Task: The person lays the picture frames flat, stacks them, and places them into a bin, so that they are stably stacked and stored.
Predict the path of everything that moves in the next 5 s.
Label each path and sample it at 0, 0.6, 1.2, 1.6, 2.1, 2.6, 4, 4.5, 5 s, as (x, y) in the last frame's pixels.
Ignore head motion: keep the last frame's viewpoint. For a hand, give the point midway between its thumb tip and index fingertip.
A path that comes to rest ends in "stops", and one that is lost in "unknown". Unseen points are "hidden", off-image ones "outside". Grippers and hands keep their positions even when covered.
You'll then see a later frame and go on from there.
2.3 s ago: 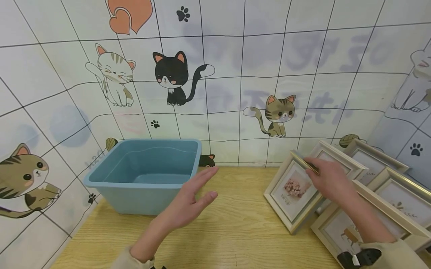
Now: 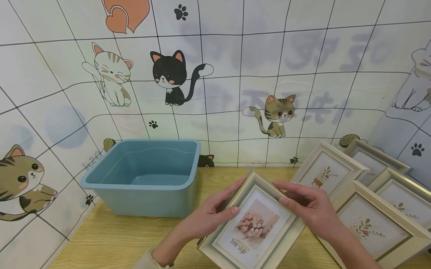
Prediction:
gold picture frame with pink flower photo: (253, 226) (257, 218) (257, 216) (248, 228) (244, 239) stops
left hand: (245, 193) (237, 197) (227, 198) (225, 204) (224, 211) (225, 214) stops
right hand: (281, 192) (287, 188) (289, 195) (284, 215) (279, 232) (280, 236) stops

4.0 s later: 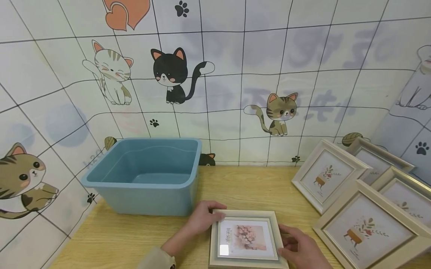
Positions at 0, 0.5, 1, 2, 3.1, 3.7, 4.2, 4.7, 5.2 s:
light wood picture frame with plant print: (364, 231) (364, 231) (364, 231) (364, 231) (362, 231) (340, 240) (296, 244) (271, 248) (267, 251)
left hand: (229, 213) (228, 214) (228, 215) (229, 214) (228, 214) (234, 202) (252, 207) (263, 212) (262, 215)
right hand: (281, 239) (281, 240) (281, 237) (369, 178) (378, 197) (361, 204) (321, 204) (297, 210) (293, 213)

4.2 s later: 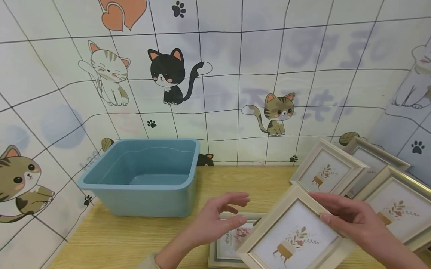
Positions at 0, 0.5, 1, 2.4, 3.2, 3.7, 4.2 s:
light wood picture frame with plant print: (295, 244) (270, 249) (266, 251) (265, 233) (249, 234) stops
left hand: (250, 207) (261, 212) (261, 215) (239, 213) (230, 206) stops
right hand: (319, 204) (295, 209) (291, 213) (297, 207) (285, 223) (283, 230) (281, 233)

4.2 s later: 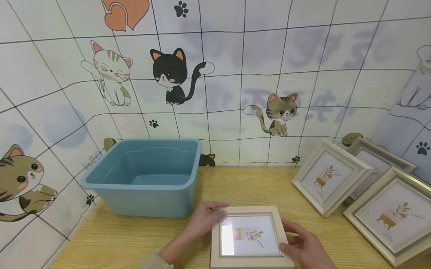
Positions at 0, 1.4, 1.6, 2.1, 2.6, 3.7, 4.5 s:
right hand: (283, 234) (282, 235) (283, 234) (286, 230) (316, 177) (346, 143) (341, 152)

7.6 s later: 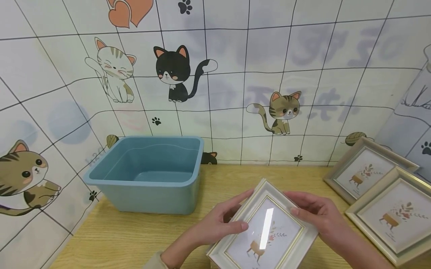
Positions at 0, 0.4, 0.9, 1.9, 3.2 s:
white picture frame with gold trim: (264, 238) (263, 236) (268, 224) (248, 228) (251, 232)
left hand: (254, 206) (249, 208) (241, 208) (230, 201) (232, 205)
right hand: (289, 202) (289, 202) (297, 198) (285, 223) (287, 231)

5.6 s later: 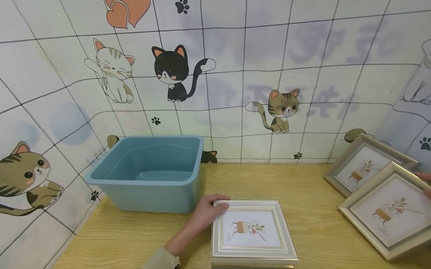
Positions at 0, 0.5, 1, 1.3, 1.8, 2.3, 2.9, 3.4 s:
gold picture frame with plant print: hidden hidden (353, 209) (315, 214) (275, 231) (263, 239) (264, 241) (269, 237)
left hand: (232, 203) (229, 200) (231, 192) (238, 192) (247, 197) (258, 204) (258, 209) (258, 211)

